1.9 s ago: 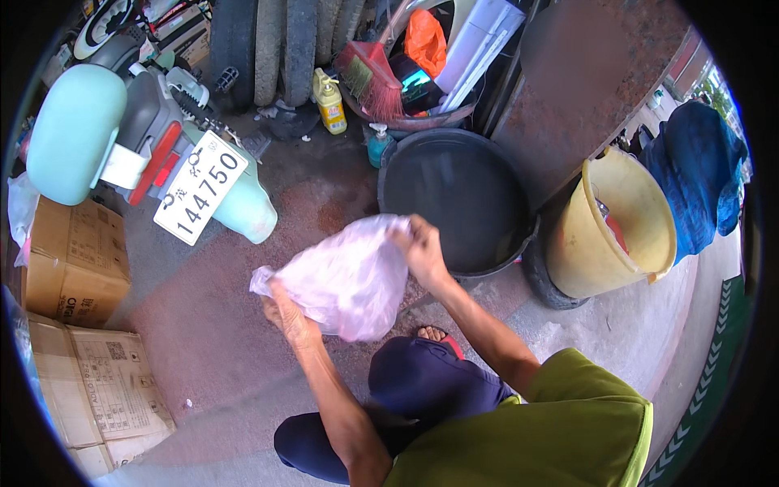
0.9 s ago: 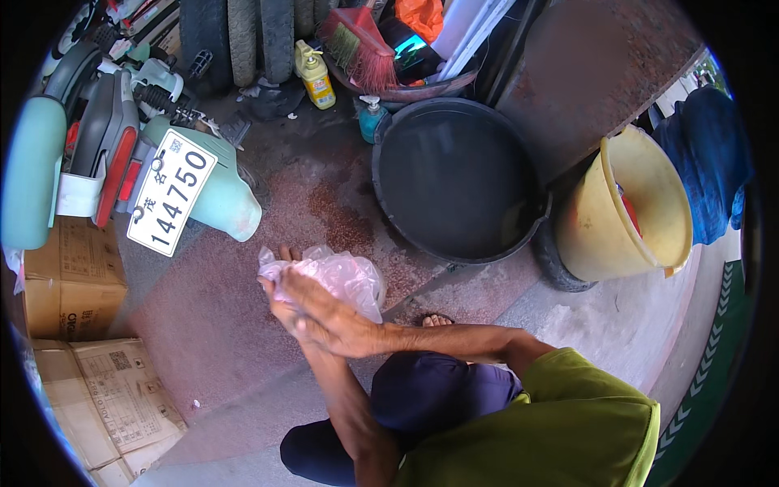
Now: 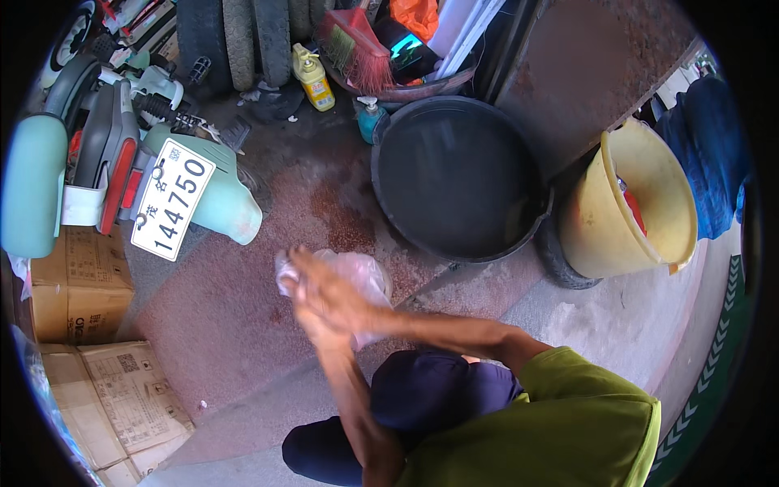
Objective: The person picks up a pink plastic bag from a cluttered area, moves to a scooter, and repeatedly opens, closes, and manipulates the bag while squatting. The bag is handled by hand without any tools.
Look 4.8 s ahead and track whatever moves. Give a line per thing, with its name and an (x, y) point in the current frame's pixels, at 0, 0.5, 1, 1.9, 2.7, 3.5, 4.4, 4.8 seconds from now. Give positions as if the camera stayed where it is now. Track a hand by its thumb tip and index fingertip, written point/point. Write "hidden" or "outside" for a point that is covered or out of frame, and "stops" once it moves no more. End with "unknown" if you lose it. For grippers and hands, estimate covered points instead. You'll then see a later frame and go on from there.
pink plastic bag: (353, 278) (333, 275) (295, 264) (333, 259) (339, 281) (277, 261) (310, 249) (314, 244)
left hand: (282, 282)/(300, 249) (302, 323)/(288, 294) (313, 287)/(320, 272) (286, 286)/(297, 259) (336, 295)/(329, 278) (296, 308)/(292, 288) (271, 296)/(275, 291) (308, 289)/(310, 277)
right hand: (304, 292)/(296, 251) (331, 261)/(325, 239) (322, 293)/(312, 269) (344, 235)/(334, 217) (393, 220)/(385, 203) (308, 278)/(311, 257) (359, 228)/(347, 222) (329, 283)/(333, 238)

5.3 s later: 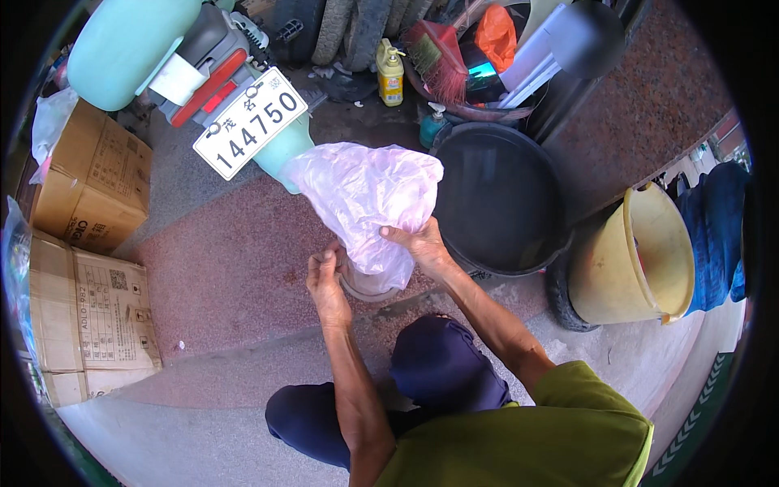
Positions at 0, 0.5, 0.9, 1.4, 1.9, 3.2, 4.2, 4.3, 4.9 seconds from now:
pink plastic bag: (369, 201) (346, 213) (301, 250) (338, 213) (344, 220) (342, 227) (320, 232) (330, 224) (331, 234)
left hand: (332, 251)/(337, 250) (321, 254)/(322, 250) (324, 264)/(333, 249) (348, 253)/(356, 255) (318, 259)/(308, 253) (318, 272)/(284, 272) (374, 243)/(347, 242) (363, 246)/(341, 247) (334, 249)/(326, 255)
right hand: (380, 234)/(384, 212) (379, 224)/(376, 219) (324, 277)/(328, 244) (377, 204)/(368, 212) (387, 218)/(386, 206) (426, 169)/(409, 169) (379, 191)/(376, 190) (390, 181)/(386, 181) (378, 226)/(374, 217)

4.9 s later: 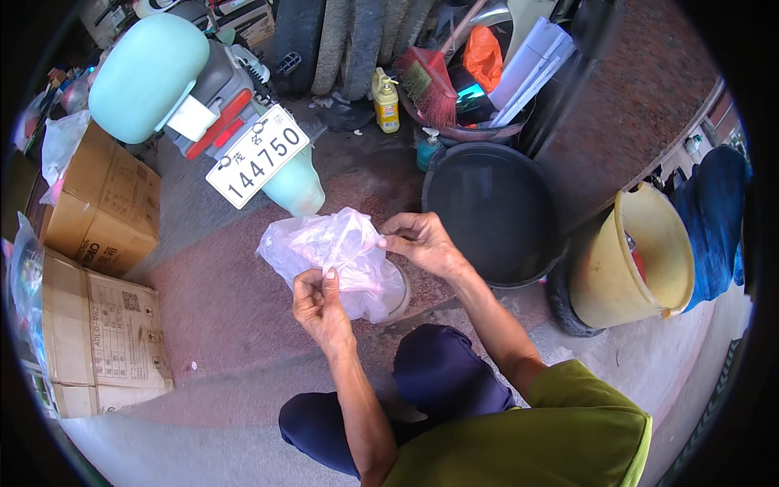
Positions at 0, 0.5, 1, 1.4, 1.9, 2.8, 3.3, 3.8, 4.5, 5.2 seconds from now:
pink plastic bag: (335, 256) (327, 257) (316, 253) (318, 251) (315, 247) (335, 251) (320, 246) (328, 240) (358, 258) (350, 260)
left hand: (338, 269)/(331, 274) (342, 271)/(332, 277) (360, 267)/(355, 262) (342, 260)/(338, 258) (328, 257)/(342, 252) (341, 260)/(336, 259) (333, 261)/(337, 255) (329, 251)/(347, 252) (321, 243)/(322, 226) (316, 256)/(302, 265)
right hand: (377, 247)/(373, 239) (381, 249)/(378, 244) (362, 262)/(360, 257) (361, 258)/(361, 254) (353, 273)/(357, 266) (372, 233)/(373, 217) (341, 260)/(355, 252) (340, 280)/(359, 280) (371, 225)/(380, 233) (405, 230)/(412, 224)

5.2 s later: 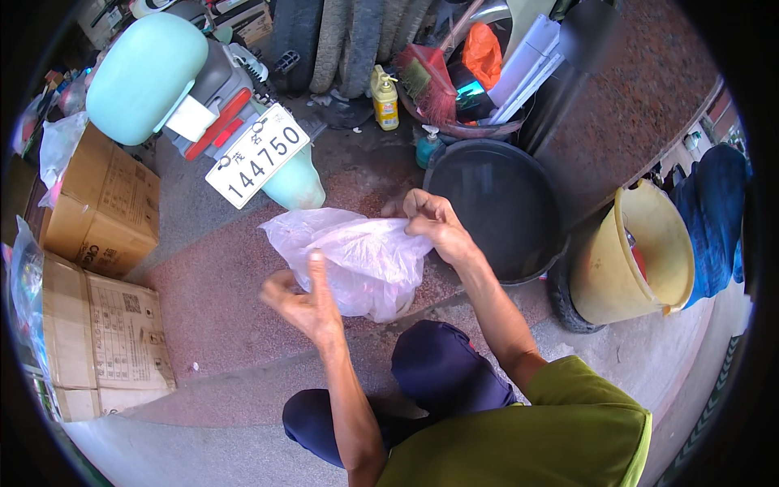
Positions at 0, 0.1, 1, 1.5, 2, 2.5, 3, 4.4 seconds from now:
pink plastic bag: (353, 258) (354, 261) (346, 258) (328, 252) (359, 250) (332, 243) (365, 252) (383, 252)
left hand: (318, 255)/(304, 264) (344, 259)/(334, 260) (320, 270)/(334, 280) (339, 254)/(354, 249) (331, 261)/(347, 263) (331, 261)/(349, 257) (331, 253)/(337, 267) (339, 272)/(330, 279)
right hand: (408, 227)/(415, 222) (405, 226)/(409, 232) (377, 233)/(382, 229) (334, 282)/(345, 281) (361, 229)/(367, 236) (348, 273)/(359, 269) (392, 236)/(407, 241) (412, 231)/(405, 226)

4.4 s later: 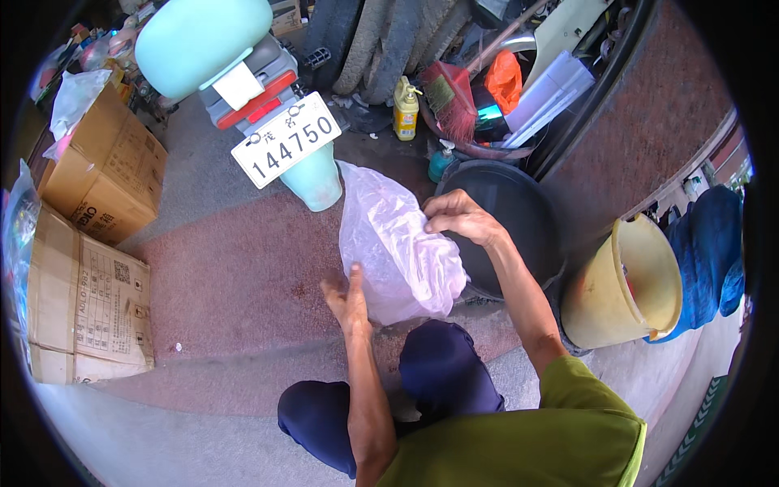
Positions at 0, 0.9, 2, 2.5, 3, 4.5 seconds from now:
pink plastic bag: (396, 250) (404, 252) (422, 246) (393, 234) (400, 201) (371, 214)
left hand: (348, 266)/(337, 272) (357, 281)/(353, 290) (372, 282)/(368, 287) (359, 283)/(349, 288) (383, 240)/(367, 242) (372, 233)/(388, 236)
right hand: (428, 232)/(421, 226) (402, 203)/(397, 193) (421, 169)/(420, 157) (411, 258)/(406, 254) (450, 236)/(446, 227) (391, 249)/(389, 235)

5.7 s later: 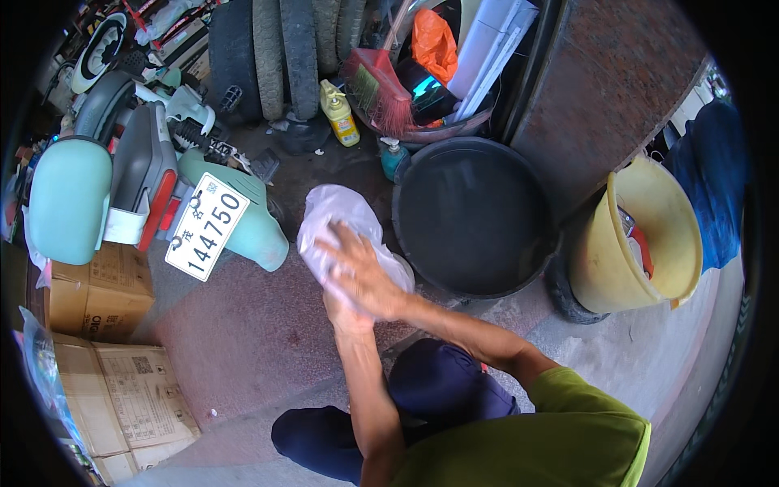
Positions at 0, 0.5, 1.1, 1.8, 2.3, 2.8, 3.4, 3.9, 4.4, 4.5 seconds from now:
pink plastic bag: (341, 231) (330, 242) (335, 266) (344, 271) (342, 270) (353, 272) (348, 266) (344, 266) (334, 261) (334, 260)
left hand: (330, 259)/(333, 242) (334, 268)/(330, 247) (291, 283)/(314, 264) (294, 288)/(306, 273) (305, 288)/(309, 274) (312, 282)/(313, 279) (298, 271)/(314, 269) (351, 281)/(323, 279) (345, 277)/(346, 275) (345, 278)/(346, 275)
right hand: (332, 269)/(317, 235) (345, 274)/(331, 242) (345, 336)/(331, 298) (376, 225)/(385, 211) (358, 267)/(359, 261) (371, 265)/(376, 268) (365, 272)/(372, 269) (368, 235)/(375, 240) (354, 279)/(354, 270) (355, 279)/(354, 270)

